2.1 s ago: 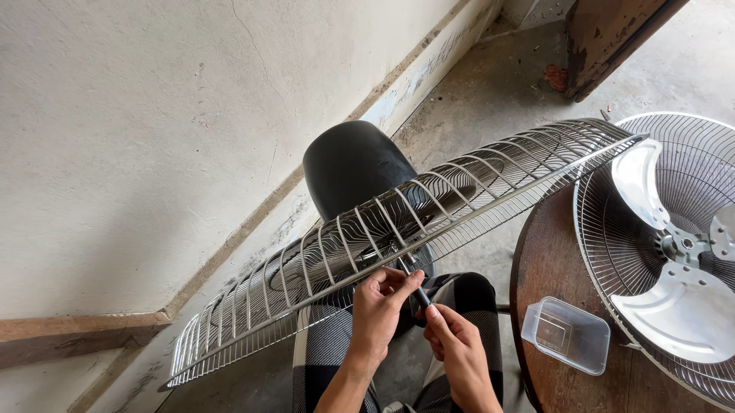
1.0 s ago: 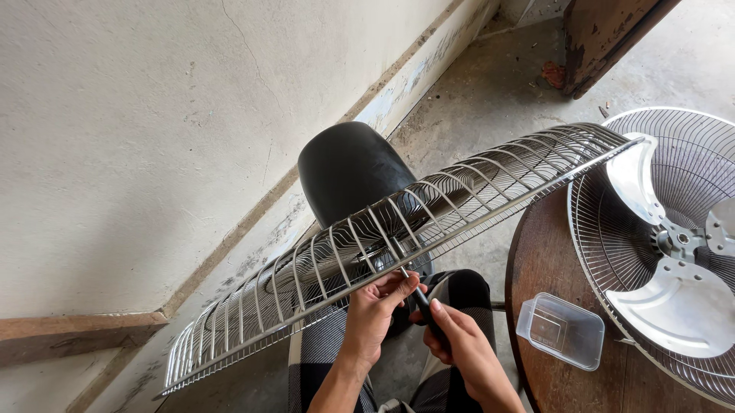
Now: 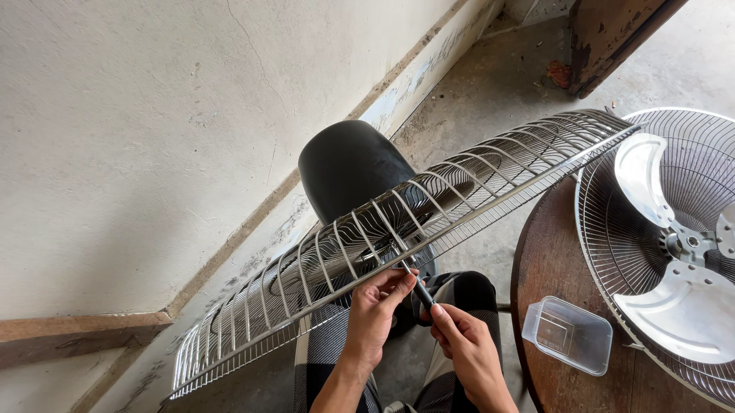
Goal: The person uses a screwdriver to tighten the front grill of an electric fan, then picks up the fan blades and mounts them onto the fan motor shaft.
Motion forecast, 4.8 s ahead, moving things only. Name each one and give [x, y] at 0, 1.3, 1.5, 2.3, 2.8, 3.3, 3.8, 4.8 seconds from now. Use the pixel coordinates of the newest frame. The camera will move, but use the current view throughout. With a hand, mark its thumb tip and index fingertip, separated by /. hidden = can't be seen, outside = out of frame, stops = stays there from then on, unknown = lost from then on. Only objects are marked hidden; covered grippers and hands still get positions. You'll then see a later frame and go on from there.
left hand: [411, 281]/[416, 278] [370, 263]/[373, 259] [370, 262]/[373, 260] [369, 261]/[374, 263] [370, 261]/[373, 261] [375, 262]/[380, 270] [392, 271]/[414, 268] [411, 281]/[415, 276]
right hand: [436, 308]/[422, 319] [438, 303]/[418, 320] [430, 304]/[415, 319] [431, 305]/[443, 290] [428, 306]/[437, 294] [428, 306]/[430, 310] [434, 306]/[422, 324] [439, 326]/[447, 319]

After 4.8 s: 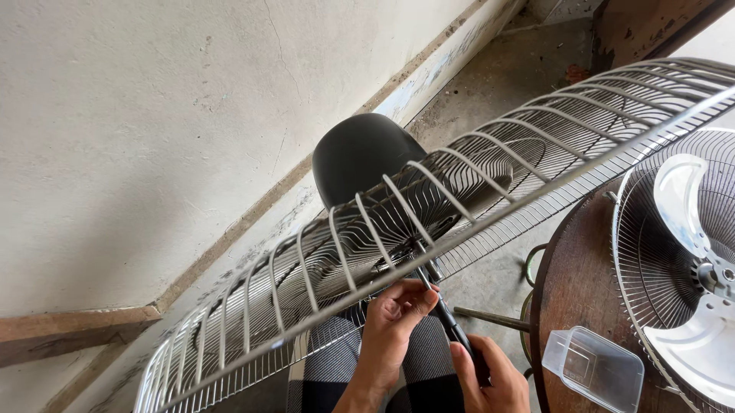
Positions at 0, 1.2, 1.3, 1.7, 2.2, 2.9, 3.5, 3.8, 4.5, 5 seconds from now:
left hand: [430, 297]/[434, 290] [437, 293]/[447, 291] [432, 298]/[447, 288] stops
right hand: [452, 344]/[461, 336] [458, 345]/[468, 333] [458, 345]/[465, 333] [449, 347]/[463, 334] [453, 344]/[466, 332] [465, 337]/[451, 345] [458, 339]/[450, 343] [470, 331]/[447, 352] [456, 335]/[456, 328] [473, 326]/[447, 352]

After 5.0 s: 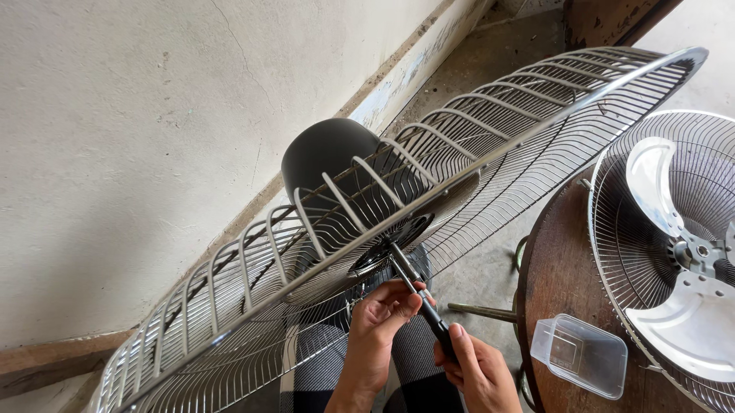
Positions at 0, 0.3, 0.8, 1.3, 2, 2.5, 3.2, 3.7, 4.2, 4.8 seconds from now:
right hand: [459, 326]/[436, 355] [438, 345]/[448, 331] [453, 334]/[445, 342] [435, 345]/[450, 325] [447, 337]/[445, 329] [435, 350]/[446, 335] [458, 337]/[439, 358] [433, 365]/[454, 349] [447, 351]/[452, 341] [434, 357]/[447, 343]

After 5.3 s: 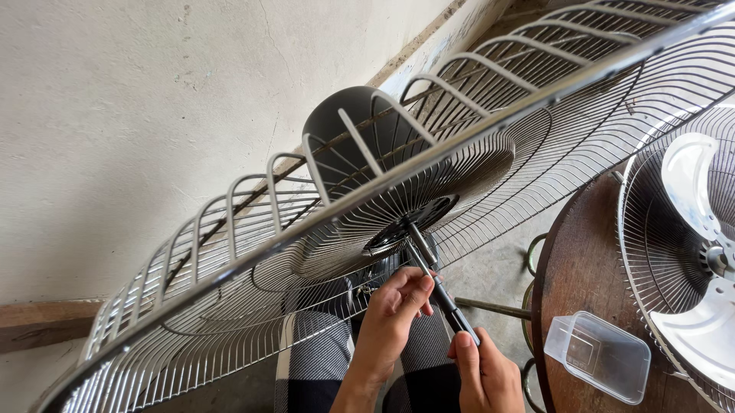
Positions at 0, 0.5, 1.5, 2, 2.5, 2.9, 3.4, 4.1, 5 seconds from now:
left hand: [430, 280]/[440, 286] [430, 282]/[441, 284] [429, 276]/[444, 277] [429, 278]/[438, 275] [428, 279]/[435, 277] [429, 276]/[438, 277] [426, 269]/[438, 273] [437, 284]/[450, 273] [436, 276]/[440, 277]
right hand: [466, 333]/[456, 354] [478, 327]/[448, 355] [471, 326]/[454, 340] [470, 322]/[450, 338] [467, 319]/[445, 341] [469, 318]/[446, 339] [466, 322]/[449, 325] [468, 317]/[455, 324] [457, 318]/[465, 313]

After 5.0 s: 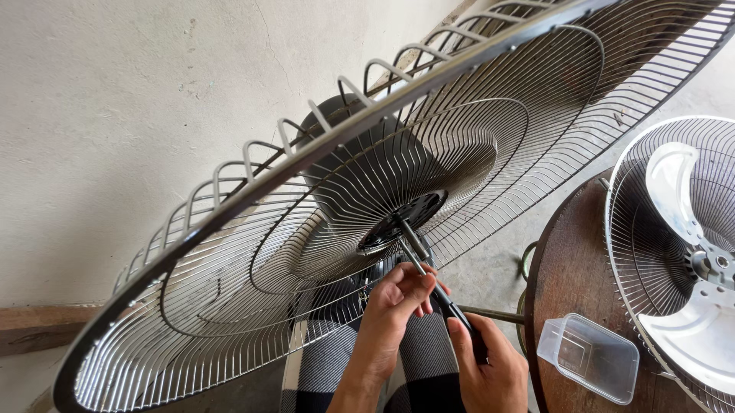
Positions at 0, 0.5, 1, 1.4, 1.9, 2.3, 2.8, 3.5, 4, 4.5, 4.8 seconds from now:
black-handled screwdriver: [442, 299] [439, 298] [440, 299] [439, 294] [438, 300] [439, 300] [439, 293] [429, 299] stops
left hand: [432, 278]/[436, 279] [430, 278]/[434, 278] [437, 276]/[434, 279] [426, 280]/[436, 273] [430, 273]/[430, 280] [437, 271]/[427, 284] [429, 276]/[442, 273] [426, 272]/[411, 290] [414, 277]/[431, 277] [417, 279]/[420, 290] [412, 276]/[427, 278]
right hand: [453, 320]/[461, 316] [465, 317]/[444, 344] [449, 326]/[461, 316] [460, 322]/[450, 331] [464, 307]/[449, 344] [443, 323]/[445, 322] [464, 313]/[446, 329] [454, 309]/[442, 345] [457, 309]/[455, 345] [429, 333]/[433, 340] [432, 330]/[433, 343]

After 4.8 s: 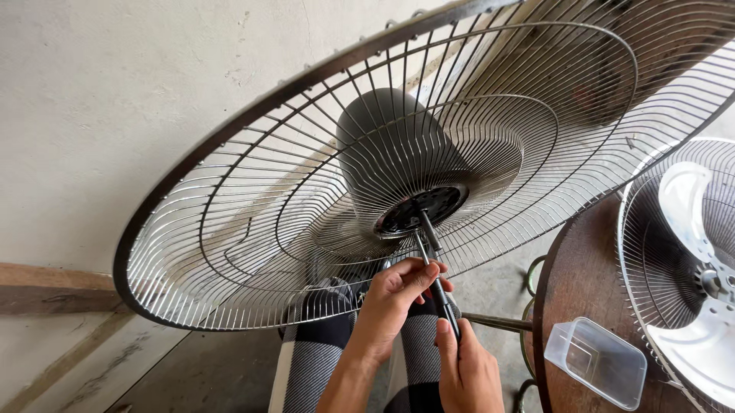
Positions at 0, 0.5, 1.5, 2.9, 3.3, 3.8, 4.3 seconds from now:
right hand: [445, 323]/[443, 338] [462, 314]/[445, 347] [462, 324]/[454, 340] [479, 309]/[461, 354] [476, 312]/[445, 342] [469, 313]/[443, 339] [469, 311]/[443, 335]

